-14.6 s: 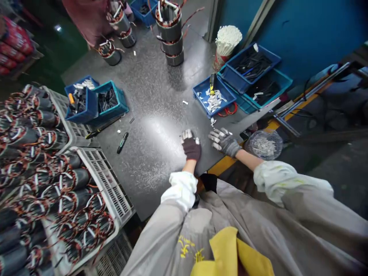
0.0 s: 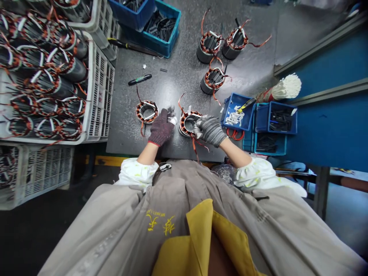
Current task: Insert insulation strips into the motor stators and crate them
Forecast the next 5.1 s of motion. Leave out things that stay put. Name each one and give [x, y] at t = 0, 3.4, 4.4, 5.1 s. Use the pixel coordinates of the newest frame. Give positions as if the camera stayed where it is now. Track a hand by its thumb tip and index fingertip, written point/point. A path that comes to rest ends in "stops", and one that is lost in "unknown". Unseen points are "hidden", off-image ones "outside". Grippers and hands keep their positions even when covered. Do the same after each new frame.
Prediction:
copper-wound motor stator: [190, 123] [171, 97] stops
left hand: [174, 118]/[171, 109] [183, 127]/[179, 120] [184, 126]/[181, 116] [183, 128]/[177, 120]
right hand: [195, 128]/[198, 129] [198, 121]/[193, 127] [205, 115]/[204, 122] [190, 124]/[190, 121]

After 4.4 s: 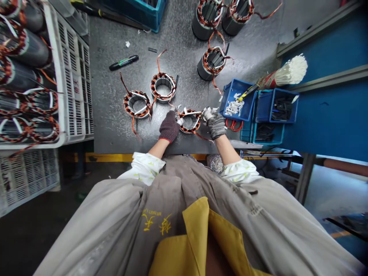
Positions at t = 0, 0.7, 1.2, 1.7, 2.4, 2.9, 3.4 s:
copper-wound motor stator: [189, 121] [187, 123] [190, 123] [184, 126] [149, 124] [141, 120] [141, 120]
left hand: [180, 120]/[177, 109] [180, 121]/[172, 113] [187, 119]/[187, 113] [182, 122]/[182, 116] [141, 110]/[139, 95] [206, 113]/[214, 96] [213, 118]/[208, 113]
right hand: [203, 107]/[201, 115] [187, 117]/[187, 113] [213, 89]/[203, 96] [180, 95]/[176, 97] [182, 109]/[181, 110] [223, 127]/[224, 127] unknown

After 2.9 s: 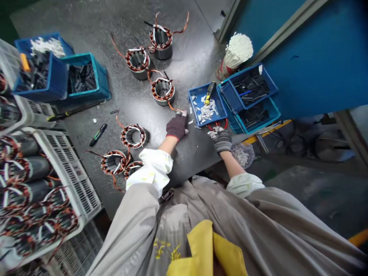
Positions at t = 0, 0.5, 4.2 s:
left hand: [187, 132]/[186, 113] [197, 131]/[192, 128] [157, 150]/[152, 132]

